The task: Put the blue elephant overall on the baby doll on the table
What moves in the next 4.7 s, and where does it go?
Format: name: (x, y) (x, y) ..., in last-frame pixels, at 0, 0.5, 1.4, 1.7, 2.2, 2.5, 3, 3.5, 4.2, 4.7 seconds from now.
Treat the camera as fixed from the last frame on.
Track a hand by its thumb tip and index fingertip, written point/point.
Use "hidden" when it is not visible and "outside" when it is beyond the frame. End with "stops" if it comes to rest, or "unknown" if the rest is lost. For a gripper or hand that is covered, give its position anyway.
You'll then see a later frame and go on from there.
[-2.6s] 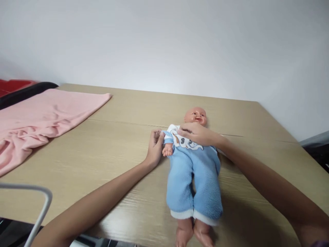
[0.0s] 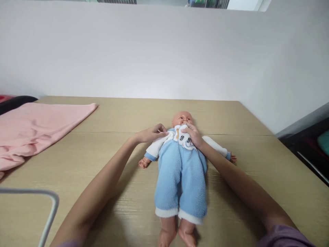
left hand: (169, 133)/(165, 133) (166, 142)/(170, 134) (152, 152)/(153, 142) (155, 142)/(151, 134) (201, 140)/(202, 137) (201, 140)/(200, 138) (206, 144)/(205, 142) (205, 151)/(207, 150) (207, 152)/(205, 148) (206, 153)/(203, 149)
right hand: (180, 130)/(183, 129) (185, 135)/(192, 138) (184, 136)/(194, 139) (189, 138)/(192, 138) (213, 157)/(212, 142) (220, 153)/(218, 139) (208, 137)/(214, 131) (201, 146)/(202, 140) (197, 147)/(204, 137) (202, 148)/(202, 141)

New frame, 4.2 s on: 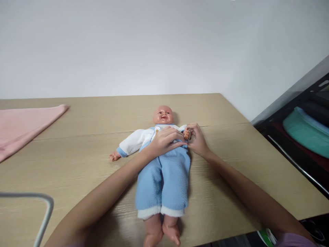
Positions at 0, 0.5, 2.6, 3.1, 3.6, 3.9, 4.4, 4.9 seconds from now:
left hand: (186, 146)/(184, 142) (186, 146)/(182, 143) (181, 132)/(177, 132) (176, 129)/(172, 130) (169, 128)/(167, 127) (169, 129)/(168, 128) (172, 128)/(171, 126) (173, 127)/(173, 125)

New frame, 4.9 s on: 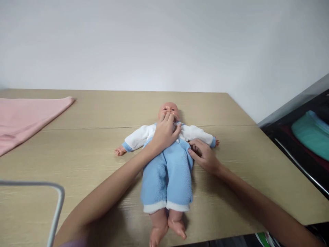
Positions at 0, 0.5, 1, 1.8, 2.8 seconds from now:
left hand: (180, 125)/(179, 123) (192, 158)/(192, 148) (191, 160)/(191, 142) (189, 159)/(189, 143) (196, 142)/(194, 128)
right hand: (188, 149)/(188, 151) (192, 144)/(194, 141) (190, 143)/(190, 147) (196, 140)/(197, 136) (211, 139)/(213, 132)

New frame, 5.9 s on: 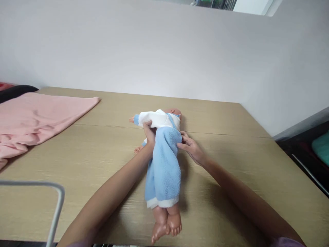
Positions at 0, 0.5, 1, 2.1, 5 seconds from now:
baby doll in blue elephant overall: (166, 152) (161, 150) (155, 149) (150, 151) (150, 151)
right hand: (176, 144)/(174, 142) (174, 143)/(177, 147) (174, 143)/(176, 147) (171, 146)/(170, 146) (170, 153)/(175, 154)

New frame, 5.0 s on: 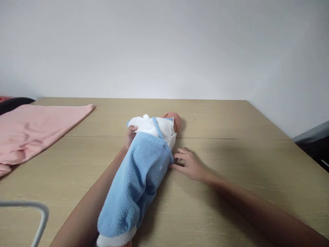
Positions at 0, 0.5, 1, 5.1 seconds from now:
baby doll in blue elephant overall: (145, 165) (146, 163) (147, 162) (176, 178)
right hand: (169, 166)/(174, 166) (171, 159)/(174, 158) (185, 166)/(183, 165) unknown

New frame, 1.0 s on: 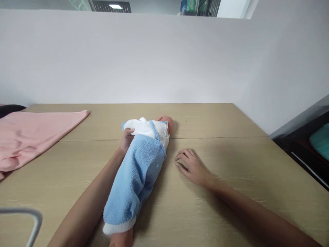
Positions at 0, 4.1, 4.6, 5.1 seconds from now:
baby doll in blue elephant overall: (143, 162) (170, 176) (174, 180) (195, 213)
left hand: (137, 126)/(143, 121) (166, 139)/(167, 145) unknown

